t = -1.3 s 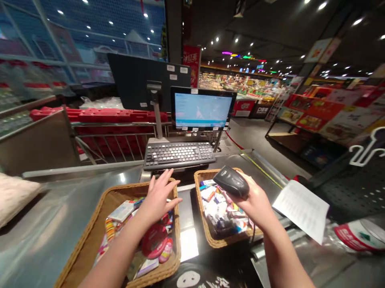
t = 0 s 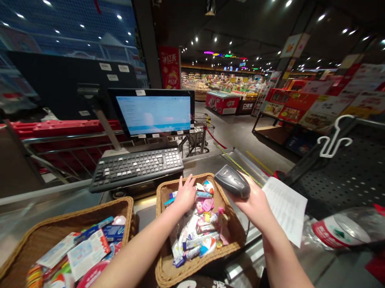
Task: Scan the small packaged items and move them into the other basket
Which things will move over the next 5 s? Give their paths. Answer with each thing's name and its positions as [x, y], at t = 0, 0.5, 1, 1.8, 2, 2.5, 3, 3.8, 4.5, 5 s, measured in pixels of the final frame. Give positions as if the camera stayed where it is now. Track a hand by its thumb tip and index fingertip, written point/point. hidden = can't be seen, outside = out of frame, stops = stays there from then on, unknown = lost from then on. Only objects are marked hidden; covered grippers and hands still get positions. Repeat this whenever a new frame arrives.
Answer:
black barcode scanner: [232, 182] [226, 181] [198, 188] [92, 208] [87, 214] [83, 223] [89, 227] [67, 248] [111, 230] [204, 205]
long blue candy tube with green tip: [202, 194] [185, 181] [148, 179] [66, 190] [56, 194] [49, 200] [57, 217] [51, 250] [48, 253] [46, 255]
left hand: [197, 195]/[197, 192] [174, 185]/[171, 185] [126, 186]/[126, 188] [24, 207]/[30, 204] [13, 212]/[19, 209] [3, 219]/[10, 215] [16, 237]/[18, 236] [23, 265]/[16, 275] [71, 234]/[78, 219] [181, 239]/[185, 221]
right hand: [230, 192]/[229, 178] [224, 191]/[225, 175] [194, 201]/[196, 181] [88, 226]/[87, 208] [86, 231]/[80, 214] [84, 241]/[78, 220] [85, 245]/[86, 224] [67, 265]/[63, 249] [102, 250]/[108, 230] [197, 218]/[202, 204]

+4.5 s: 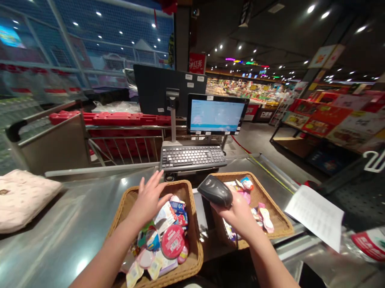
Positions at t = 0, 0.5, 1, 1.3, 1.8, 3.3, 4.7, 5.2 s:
black barcode scanner: [215, 191] [278, 186] [288, 181] [289, 180] [289, 180] [278, 178] [237, 183] [221, 187]
thin orange and white snack stick: hidden hidden hidden hidden hidden [241, 207] [210, 161] [190, 165]
left hand: [170, 194]/[169, 186] [241, 215]/[241, 203] [249, 215]/[249, 213] [245, 210]/[244, 208] [244, 218]/[242, 212] [237, 217]/[235, 202] [199, 165]/[200, 164] [177, 170]/[180, 168]
right hand: [214, 202]/[212, 191] [275, 194]/[273, 186] [287, 191]/[285, 182] [288, 188]/[285, 182] [286, 187]/[284, 180] [278, 187]/[275, 178] [242, 193]/[233, 177] [226, 198]/[216, 182]

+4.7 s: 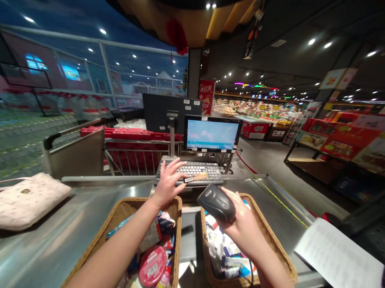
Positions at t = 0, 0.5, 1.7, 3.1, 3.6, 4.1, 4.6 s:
black barcode scanner: [217, 203] [198, 206] [182, 211] [287, 215] [286, 212] [287, 214] [290, 217]
thin orange and white snack stick: [196, 178] [176, 180] [162, 217] hidden hidden hidden hidden
white, blue and orange candy egg: [251, 263] [251, 263] [251, 263] [251, 263] [251, 263] [257, 246] [263, 249]
left hand: [184, 181]/[186, 180] [163, 184]/[166, 182] [155, 218]/[156, 218] [248, 270]/[263, 272] [239, 258]/[247, 238] [249, 268]/[250, 235] [259, 265]/[262, 238]
right hand: [220, 215]/[212, 196] [202, 219]/[194, 199] [183, 224]/[179, 212] [284, 226]/[283, 211] [286, 226]/[283, 209] [287, 227]/[284, 210] [289, 227]/[287, 213]

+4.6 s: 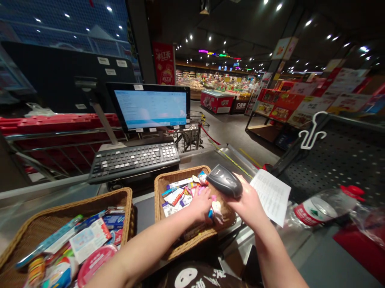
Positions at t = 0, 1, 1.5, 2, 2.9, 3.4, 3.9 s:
black barcode scanner: [224, 182] [221, 181] [224, 181] [219, 182] [160, 203] [120, 222] [101, 227]
white, blue and orange candy egg: [212, 211] [205, 210] hidden hidden [109, 178] [50, 192] [14, 202]
left hand: [210, 224]/[215, 201] [197, 216]/[204, 209] [191, 224]/[201, 214] unknown
right hand: [222, 192]/[223, 178] [220, 193]/[220, 175] [220, 193]/[222, 176] [216, 193]/[217, 178] [163, 216]/[154, 194] [125, 234]/[111, 212] [113, 241]/[87, 219]

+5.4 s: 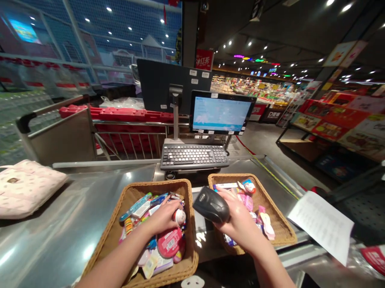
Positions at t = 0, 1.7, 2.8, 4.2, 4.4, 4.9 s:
black barcode scanner: [211, 205] [314, 194] [210, 171] [193, 187] stops
small pink jelly cup with yellow label: [269, 230] [278, 217] [188, 166] [174, 194] [175, 200] [173, 204]
left hand: [179, 224]/[183, 212] [268, 205]/[267, 208] [177, 164]/[179, 169] [166, 188]/[168, 194] [168, 193]/[169, 201] [167, 201]/[168, 204]
right hand: [219, 217]/[207, 202] [310, 203]/[311, 188] [214, 184]/[208, 171] [198, 199]/[193, 190] stops

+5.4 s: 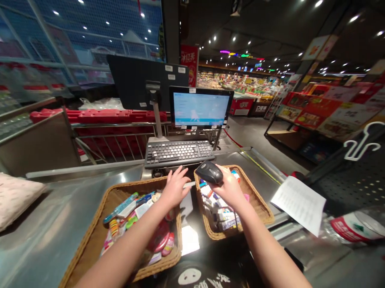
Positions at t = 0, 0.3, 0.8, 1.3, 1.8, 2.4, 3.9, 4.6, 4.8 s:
black barcode scanner: [209, 173] [233, 169] [248, 167] [247, 166] [236, 164] [206, 168] [175, 184] [163, 192] [162, 193]
yellow lollipop: hidden hidden hidden hidden [214, 162] [186, 153] [142, 183] [127, 212] [126, 215]
left hand: [189, 187]/[191, 184] [213, 189]/[213, 184] [220, 189]/[222, 190] [213, 179]/[214, 183] [202, 168]/[202, 172] [173, 165]/[175, 168] [123, 199]/[127, 202] [108, 230]/[113, 236] [110, 237]/[111, 242]
right hand: [211, 182]/[208, 170] [233, 179]/[232, 167] [247, 176]/[248, 165] [247, 175]/[246, 164] [237, 172]/[235, 162] [209, 178]/[205, 167] [178, 194]/[173, 185] [170, 201]/[163, 194] [170, 202]/[162, 194]

